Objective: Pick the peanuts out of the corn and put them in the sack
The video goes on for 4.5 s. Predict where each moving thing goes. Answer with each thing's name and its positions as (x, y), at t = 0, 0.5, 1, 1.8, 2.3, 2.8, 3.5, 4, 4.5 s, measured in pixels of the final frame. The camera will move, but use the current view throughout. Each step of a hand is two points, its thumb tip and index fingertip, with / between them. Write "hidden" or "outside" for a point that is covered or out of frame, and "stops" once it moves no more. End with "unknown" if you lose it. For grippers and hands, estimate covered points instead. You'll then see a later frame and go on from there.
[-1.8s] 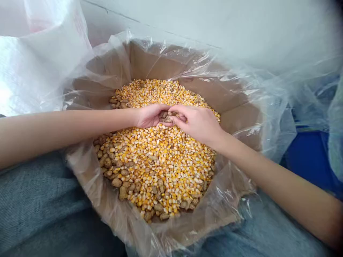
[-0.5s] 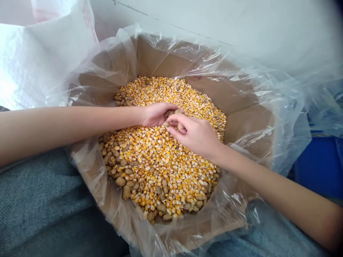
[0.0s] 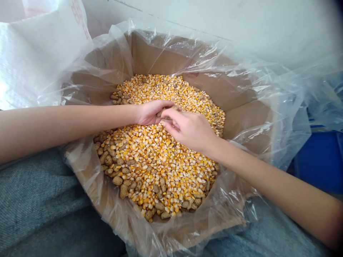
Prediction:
peanut in shell: hidden hidden hidden (158, 148) (168, 114) hidden hidden hidden hidden
peanut in shell: hidden hidden hidden hidden hidden hidden (151, 153) (171, 114) hidden
right hand: (166, 123)/(163, 120) (159, 158)/(159, 161) (162, 155)/(161, 158) (166, 146)/(165, 145) (178, 113)/(173, 111) (164, 147)/(165, 145) (156, 154)/(158, 152) (174, 119)/(175, 112) (172, 176)/(164, 178)

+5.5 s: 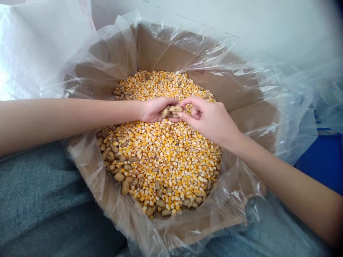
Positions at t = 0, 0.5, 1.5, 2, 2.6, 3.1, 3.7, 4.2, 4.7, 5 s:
peanut in shell: hidden hidden (153, 169) (175, 109) (178, 100) (182, 102) hidden hidden hidden hidden
peanut in shell: hidden hidden hidden hidden hidden hidden hidden (156, 162) (173, 104) (175, 109)
right hand: (182, 114)/(181, 108) (179, 118)/(176, 112) (161, 166)/(162, 168) (182, 116)/(180, 113) (186, 105)/(183, 100) (190, 102)/(185, 99) (163, 180)/(158, 183) (161, 163)/(158, 162) (177, 107)/(171, 101) (177, 115)/(172, 109)

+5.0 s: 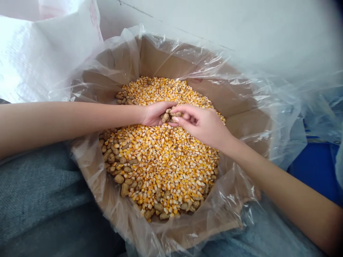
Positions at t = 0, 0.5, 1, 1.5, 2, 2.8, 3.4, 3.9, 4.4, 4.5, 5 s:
peanut in shell: hidden (134, 184) (162, 137) (184, 117) (183, 119) hidden hidden hidden hidden hidden hidden
right hand: (177, 121)/(172, 115) (147, 181)/(146, 183) (167, 140)/(164, 136) (187, 120)/(188, 117) (187, 119)/(186, 116) (160, 195)/(161, 197) (190, 126)/(184, 122) (189, 127)/(183, 123) (186, 123)/(182, 118) stops

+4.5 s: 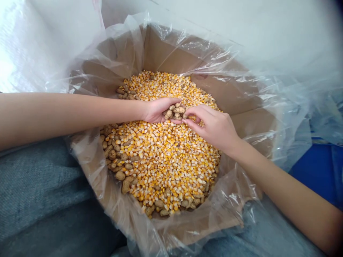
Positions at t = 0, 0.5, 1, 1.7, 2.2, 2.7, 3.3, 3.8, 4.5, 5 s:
peanut in shell: hidden hidden hidden (160, 170) (179, 111) (175, 113) hidden hidden hidden hidden
right hand: (189, 121)/(185, 116) (189, 120)/(185, 118) (174, 167)/(172, 170) (168, 169)/(166, 167) (185, 115)/(185, 111) (177, 117)/(180, 117) (168, 154)/(171, 154) (184, 142)/(181, 139) (183, 141)/(184, 142) (162, 200)/(164, 202)

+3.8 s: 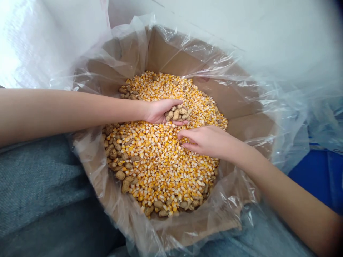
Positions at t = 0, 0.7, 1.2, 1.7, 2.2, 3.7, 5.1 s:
peanut in shell: hidden hidden hidden (159, 165) (188, 106) hidden hidden
left hand: (183, 103)/(192, 114) (183, 103)/(192, 113) (183, 103)/(193, 113) (183, 102)/(192, 114) (184, 103)/(193, 113) (182, 99)/(190, 107) unknown
right hand: (185, 144)/(182, 140) (184, 143)/(184, 144) (162, 200)/(163, 203) (167, 164)/(170, 164) (196, 110)/(195, 104) (213, 96)/(205, 98) (209, 103)/(203, 111)

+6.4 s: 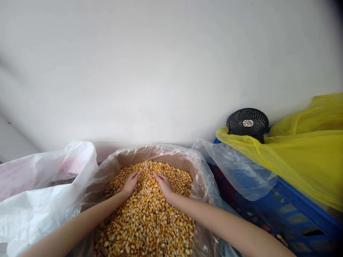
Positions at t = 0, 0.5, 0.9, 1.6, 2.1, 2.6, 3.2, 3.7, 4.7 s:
handful of corn kernels: (147, 183) (146, 196) (150, 193) (147, 196) hidden hidden hidden hidden hidden
left hand: (139, 173)/(141, 173) (142, 179)/(146, 182) (146, 179)/(149, 181) (140, 181)/(144, 183) (136, 179)/(139, 181) (139, 187)/(141, 183) (138, 184)/(140, 180) (143, 185)/(145, 184) (136, 176)/(133, 185)
right hand: (156, 176)/(152, 177) (152, 184)/(149, 184) (154, 180)/(153, 187) (156, 184)/(152, 185) (154, 193)/(153, 192) (158, 183)/(158, 184) (159, 187)/(152, 179) (160, 182)/(155, 182) (161, 181)/(158, 182)

